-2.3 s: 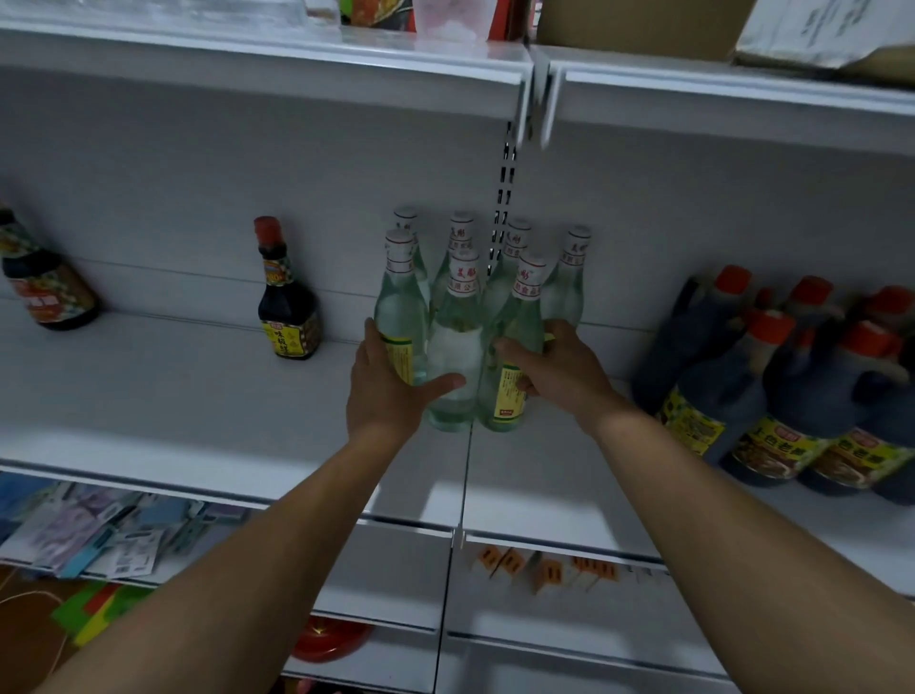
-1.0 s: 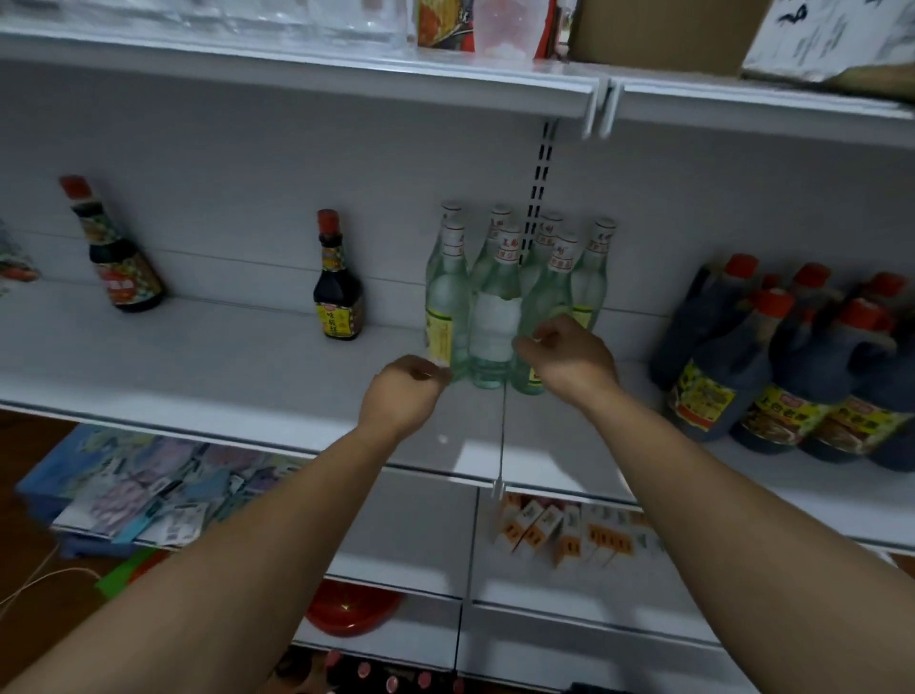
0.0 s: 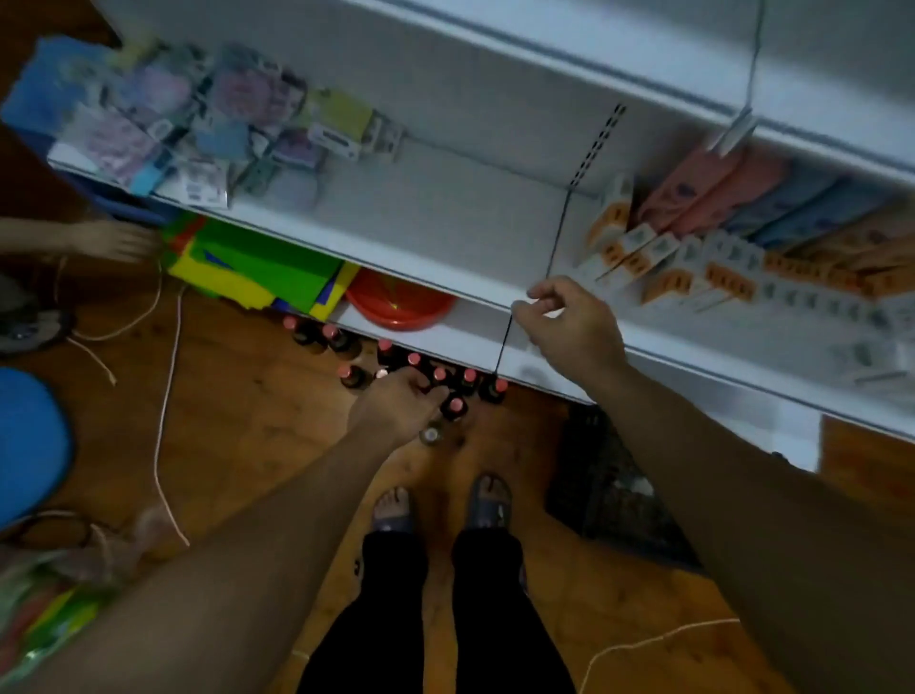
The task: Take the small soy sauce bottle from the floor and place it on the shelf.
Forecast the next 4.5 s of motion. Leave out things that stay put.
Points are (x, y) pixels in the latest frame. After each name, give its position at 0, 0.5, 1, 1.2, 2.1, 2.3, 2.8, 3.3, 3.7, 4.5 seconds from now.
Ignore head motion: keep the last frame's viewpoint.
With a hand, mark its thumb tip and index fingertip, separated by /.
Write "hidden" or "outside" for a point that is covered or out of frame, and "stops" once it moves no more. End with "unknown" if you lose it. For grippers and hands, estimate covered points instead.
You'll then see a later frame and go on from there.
clear glass bottle: (430, 435) (430, 435) (427, 431) (427, 431) (441, 412) (445, 392) (583, 155) hidden outside outside
small soy sauce bottle: hidden (416, 397) (412, 396) (413, 395) (401, 379) (396, 361) (364, 81) outside outside outside
left hand: (452, 386)/(432, 395) (430, 435)/(420, 426) (412, 400)/(399, 381) (416, 398)/(411, 383) (407, 381)/(403, 364) (401, 351)/(397, 328) outside unknown
right hand: (516, 300)/(525, 294) (465, 409)/(468, 403) (425, 440)/(430, 424) (426, 437)/(429, 429) (448, 417)/(451, 404) (459, 379)/(468, 368) outside unknown

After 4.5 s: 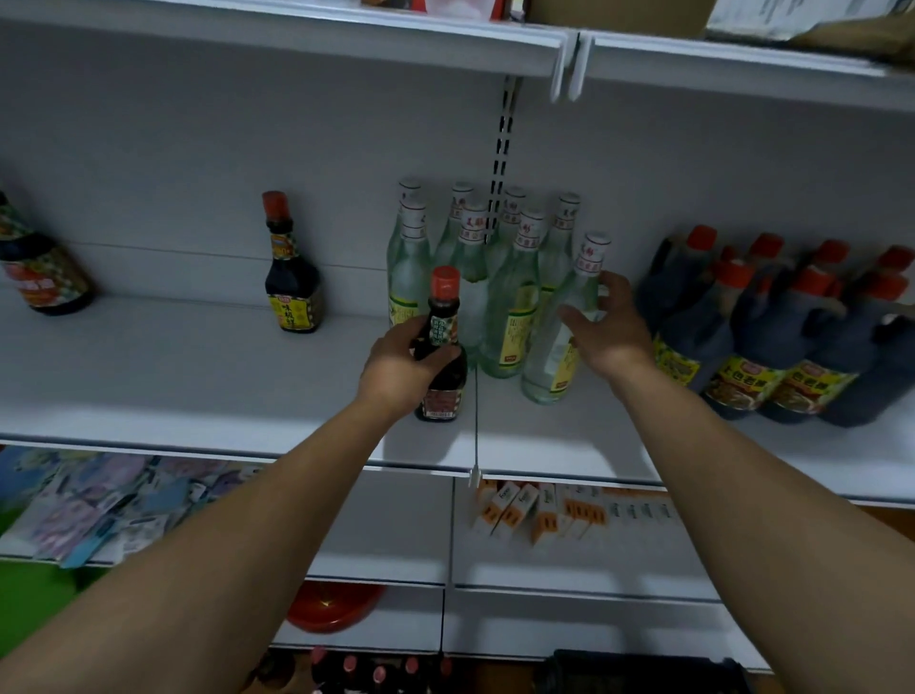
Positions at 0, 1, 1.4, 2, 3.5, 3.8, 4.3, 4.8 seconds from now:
small soy sauce bottle: (442, 358) (440, 350) (388, 363) (344, 321) (353, 278) stops
left hand: (454, 344)/(440, 319) (451, 331)/(441, 314) (393, 340)/(383, 319) (267, 294)/(247, 258) (231, 334)/(233, 340) (238, 445)/(242, 461) (308, 663)/(294, 693) outside
right hand: (560, 302)/(586, 276) (574, 293)/(596, 274) (398, 388)/(431, 348) (318, 336)/(350, 305) (278, 327)/(302, 325) (256, 387)/(273, 378) (310, 560)/(322, 546) (373, 682)/(382, 669)

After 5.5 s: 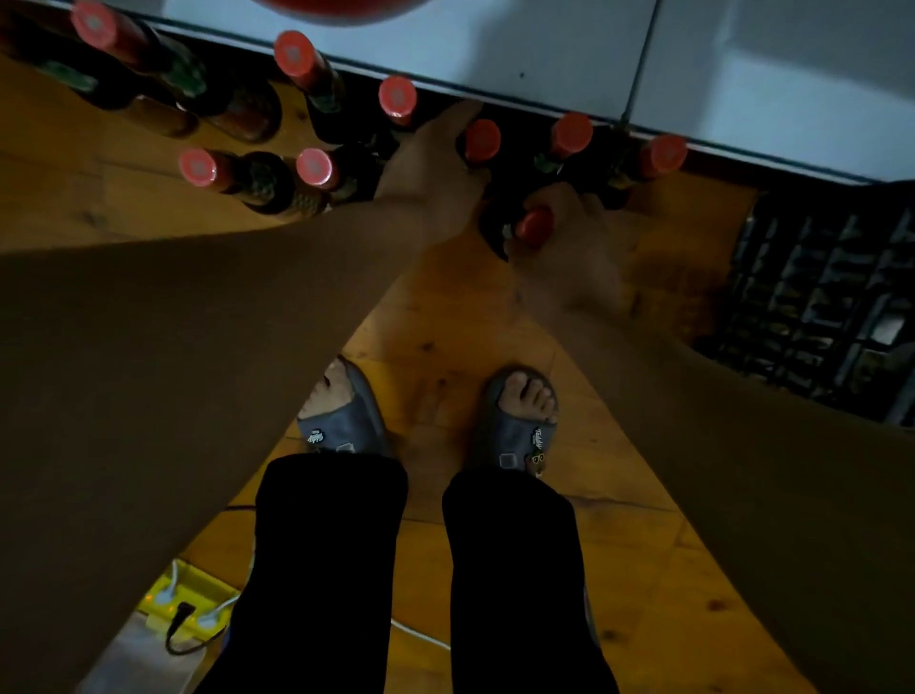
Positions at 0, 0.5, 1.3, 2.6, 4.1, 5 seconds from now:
small soy sauce bottle: (479, 150) (465, 190) hidden hidden hidden hidden
small soy sauce bottle: (515, 229) (529, 258) hidden hidden hidden hidden
left hand: (478, 175)/(474, 111) (483, 208)/(475, 150) unknown
right hand: (524, 229)/(525, 207) (537, 253)/(545, 229) unknown

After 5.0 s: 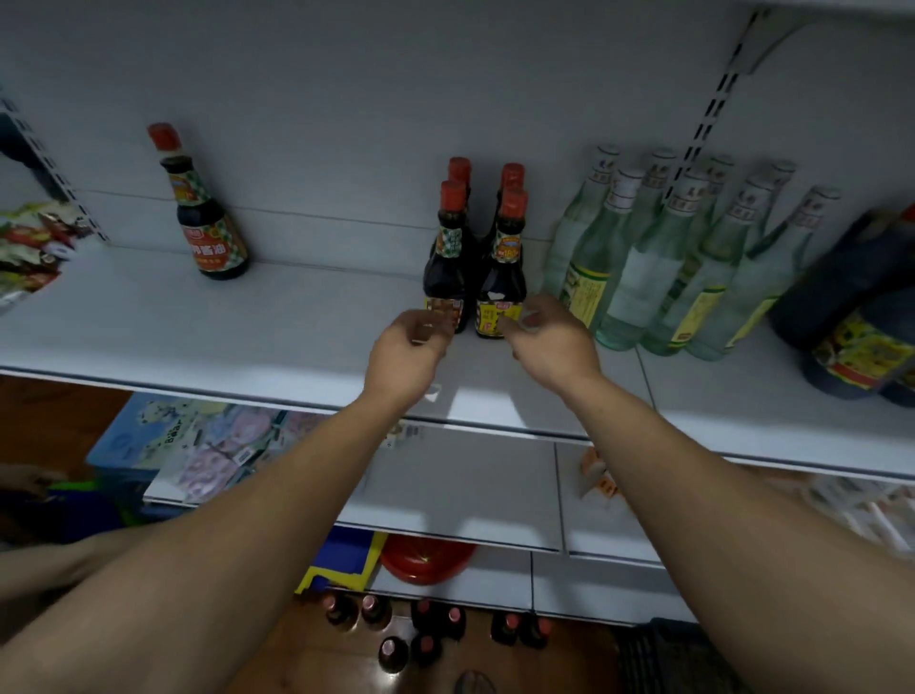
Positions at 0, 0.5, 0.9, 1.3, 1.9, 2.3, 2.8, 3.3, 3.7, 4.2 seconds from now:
small soy sauce bottle: (505, 627) (505, 627) (505, 627) (505, 627) (508, 624) (501, 641) (476, 611) (428, 556) (391, 439) (322, 321)
small soy sauce bottle: (536, 631) (536, 631) (536, 631) (536, 631) (535, 626) (537, 645) (518, 627) (495, 568) (468, 442) (376, 326)
left hand: (447, 326)/(444, 320) (474, 544)/(465, 556) (508, 629)/(492, 645) (512, 653)/(495, 639) (515, 630)/(509, 617) (507, 643)/(500, 623) (486, 618)/(483, 597) (451, 530)/(432, 514) (409, 388)/(379, 397) (317, 254)/(300, 266)
right hand: (501, 314)/(518, 305) (504, 457)/(510, 457) (546, 563)/(548, 557) (551, 624)/(552, 619) (535, 628)/(539, 617) (537, 642)/(537, 631) (523, 627)/(523, 612) (498, 536)/(513, 530) (470, 385)/(477, 380) (361, 258)/(371, 263)

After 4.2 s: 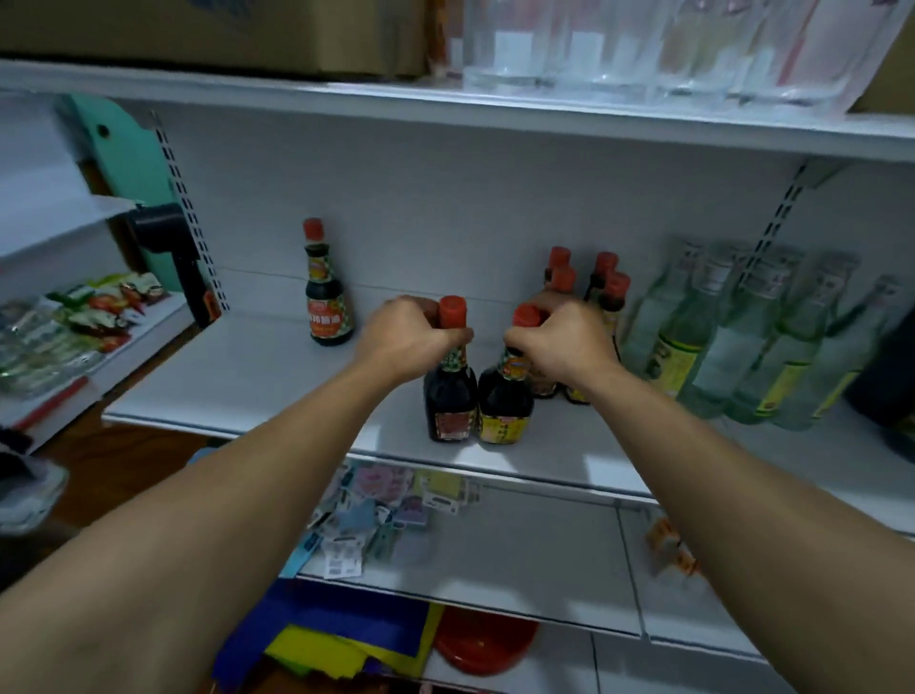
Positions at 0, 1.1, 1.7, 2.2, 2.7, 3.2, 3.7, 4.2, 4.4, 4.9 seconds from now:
small soy sauce bottle: (450, 384) (443, 333) (463, 313) stops
small soy sauce bottle: (508, 389) (487, 336) (505, 315) stops
left hand: (472, 327)/(451, 336) (445, 323)/(444, 314) (460, 307)/(455, 289) (466, 306)/(452, 294) (452, 307)/(439, 298) (461, 395)/(463, 398) (474, 628)/(467, 646) outside outside outside
right hand: (513, 331)/(523, 335) (477, 299)/(492, 294) (497, 296)/(512, 284) (495, 309)/(509, 293) (501, 322)/(503, 301) (506, 383)/(499, 376) (521, 538)/(518, 535) outside/(515, 684) outside outside

